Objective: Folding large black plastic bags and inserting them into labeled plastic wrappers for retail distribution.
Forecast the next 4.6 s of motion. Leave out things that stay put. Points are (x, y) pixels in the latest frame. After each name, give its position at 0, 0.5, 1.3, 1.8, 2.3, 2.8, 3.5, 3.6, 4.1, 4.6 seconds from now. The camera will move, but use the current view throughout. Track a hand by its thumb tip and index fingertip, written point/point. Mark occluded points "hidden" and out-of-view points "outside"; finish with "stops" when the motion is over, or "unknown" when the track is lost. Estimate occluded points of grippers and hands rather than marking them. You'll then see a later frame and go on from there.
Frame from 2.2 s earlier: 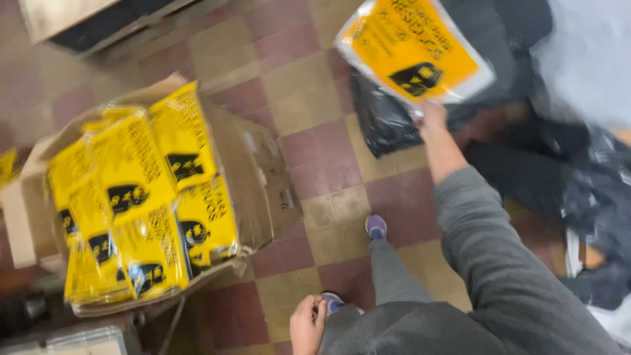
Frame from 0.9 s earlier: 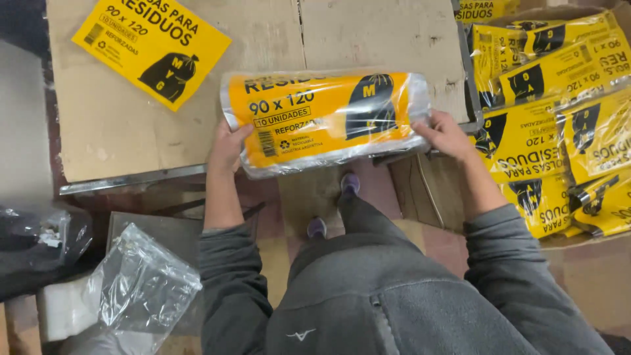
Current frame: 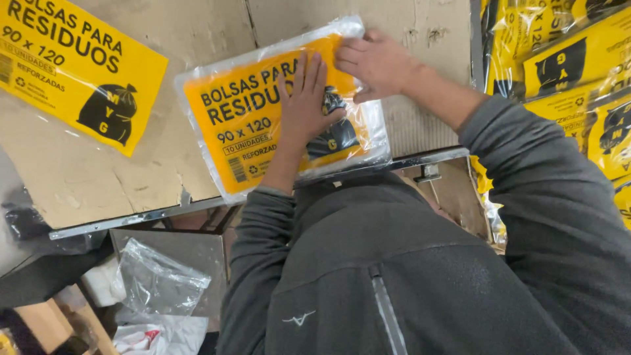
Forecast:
stack of orange-yellow labeled wrappers in clear plastic: (281, 113) (281, 110) (280, 107) (278, 103) (283, 103) (300, 97) (295, 100) (298, 105) (297, 118) (301, 120)
left hand: (345, 114)/(324, 60) (343, 85)/(328, 46) (342, 67)/(322, 27) (343, 104)/(341, 73) (352, 98)/(338, 59) (356, 88)/(333, 53) (365, 126)/(345, 93) (365, 134)/(344, 95) (376, 141)/(347, 105) (357, 129)/(354, 127)
right hand: (357, 101)/(339, 62) (354, 65)/(361, 59) (348, 81)/(352, 79) (367, 96)/(365, 77) (359, 102)/(362, 99) (392, 124)/(386, 114) (364, 151)/(363, 146) (366, 153)/(364, 146) (398, 145)/(402, 144) (412, 140)/(414, 134)

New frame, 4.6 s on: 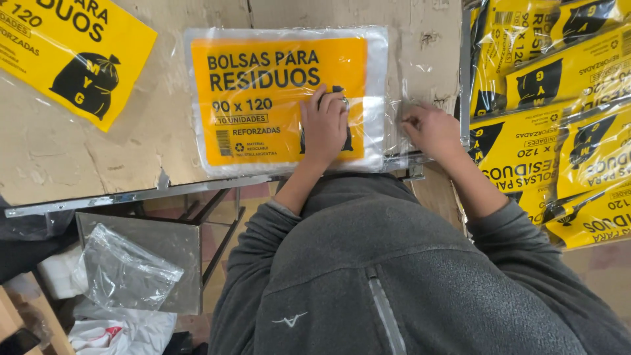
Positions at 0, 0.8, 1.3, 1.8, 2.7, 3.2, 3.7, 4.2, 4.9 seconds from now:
stack of orange-yellow labeled wrappers in clear plastic: (286, 101) (290, 98) (284, 91) (279, 81) (283, 79) (288, 76) (286, 77) (298, 68) (286, 73)
left hand: (345, 113)/(342, 111) (386, 33)/(408, 4) (394, 21)/(403, 18) (402, 17)/(420, 11) (415, 34)/(416, 28) (417, 30)/(428, 26) (426, 57)/(426, 52) (428, 58)/(427, 57) (416, 104)/(420, 76)
right hand: (402, 126)/(403, 121) (418, 41)/(423, 36) (458, 29)/(455, 34) (457, 39)/(444, 40) (416, 45)/(415, 49) (517, 50)/(517, 38) (443, 66)/(454, 48) (475, 65)/(483, 58) (418, 91)/(409, 87)

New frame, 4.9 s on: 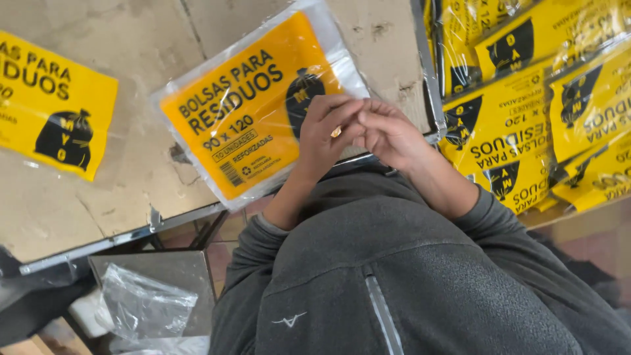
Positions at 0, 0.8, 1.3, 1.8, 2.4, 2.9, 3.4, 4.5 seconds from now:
stack of orange-yellow labeled wrappers in clear plastic: (261, 104) (261, 104) (261, 104) (261, 104) (261, 104) (261, 104) (261, 104) (290, 95)
left hand: (361, 127)/(358, 102) (302, 172)/(304, 157) (231, 161)/(250, 170) (170, 198)/(202, 150) (96, 303)/(89, 251) (89, 278)/(80, 271) (20, 347)/(12, 354) (183, 162)/(175, 150)
right hand: (364, 112)/(356, 108) (309, 166)/(296, 160) (273, 193)/(263, 169) (186, 262)/(134, 207) (96, 306)/(57, 289) (38, 305)/(16, 303) (88, 279)/(55, 269) (331, 99)/(340, 80)

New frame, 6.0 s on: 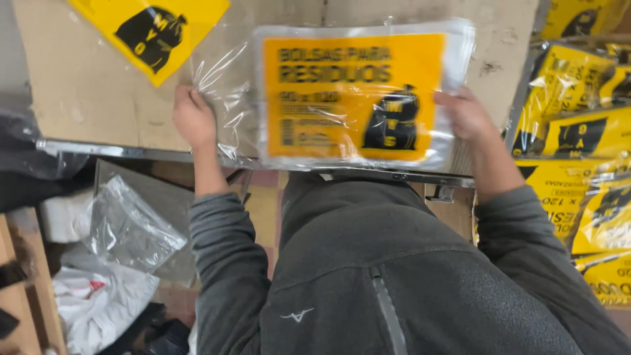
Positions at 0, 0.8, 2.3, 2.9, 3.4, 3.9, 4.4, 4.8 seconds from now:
stack of orange-yellow labeled wrappers in clear plastic: (357, 97) (324, 95) (173, 241) (181, 240) (180, 251) (180, 228) (191, 225) (197, 224)
left hand: (194, 90)/(193, 90) (195, 94)/(179, 84) (191, 276)/(169, 283) (180, 289)/(176, 289) (171, 293)/(173, 289) (171, 284)/(175, 279) (171, 266)/(171, 263) (196, 276)/(200, 275)
right hand: (436, 96)/(431, 89) (394, 94)/(386, 93) (220, 232)/(222, 237) (187, 204)/(176, 204) (182, 209)/(185, 214) (188, 181)/(196, 182) (183, 182)/(193, 189) (193, 178)/(200, 181)

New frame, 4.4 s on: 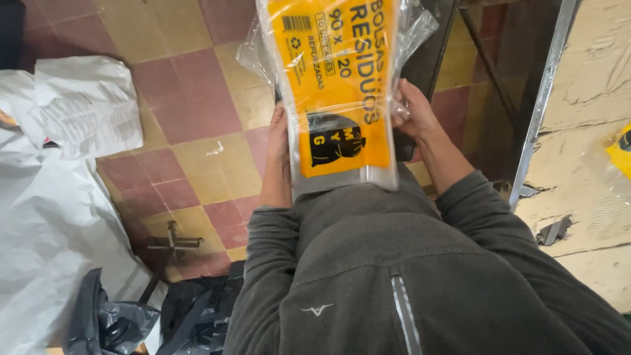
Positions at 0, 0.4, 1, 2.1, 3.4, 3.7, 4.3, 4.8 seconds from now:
stack of orange-yellow labeled wrappers in clear plastic: (333, 87) (333, 88) (313, 75) (309, 86) (322, 78) (282, 45) stops
single yellow labeled wrapper: (621, 150) (621, 150) (621, 150) (621, 150) outside outside (403, 99) outside
left hand: (290, 109)/(291, 105) (286, 131)/(289, 136) (289, 130)/(284, 134) (270, 123)/(263, 136) (392, 110)/(387, 85) (418, 166)/(422, 151) (282, 121)/(326, 113) (245, 175)/(259, 168)
right hand: (406, 81)/(401, 99) (412, 85)/(410, 98) (392, 92)/(402, 94) (367, 81)/(373, 87) outside outside (389, 93)/(385, 58) (423, 40)/(424, 31)

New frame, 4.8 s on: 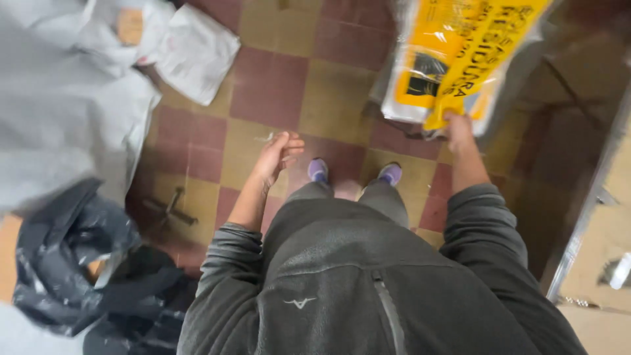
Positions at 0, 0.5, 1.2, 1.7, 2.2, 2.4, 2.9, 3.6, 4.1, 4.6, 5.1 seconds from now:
stack of orange-yellow labeled wrappers in clear plastic: (429, 49) (429, 49) (465, 124) (445, 111) (429, 125) (421, 119) (459, 132) outside stops
single yellow labeled wrapper: (488, 54) (404, 59) (455, 134) (430, 122) (419, 132) (410, 128) (448, 132) outside stops
left hand: (285, 133)/(295, 136) (273, 116)/(282, 114) (392, 72)/(392, 72) (397, 60)/(400, 46) (411, 73)/(409, 76) (413, 47)/(406, 51) (536, 58)/(521, 54) outside outside outside outside
right hand: (445, 113)/(446, 109) (453, 87)/(457, 69) (475, 195)/(492, 222) (421, 171)/(428, 176) (407, 181)/(398, 192) (405, 172)/(400, 193) (458, 136)/(457, 158) outside (539, 124)/(550, 131) unknown

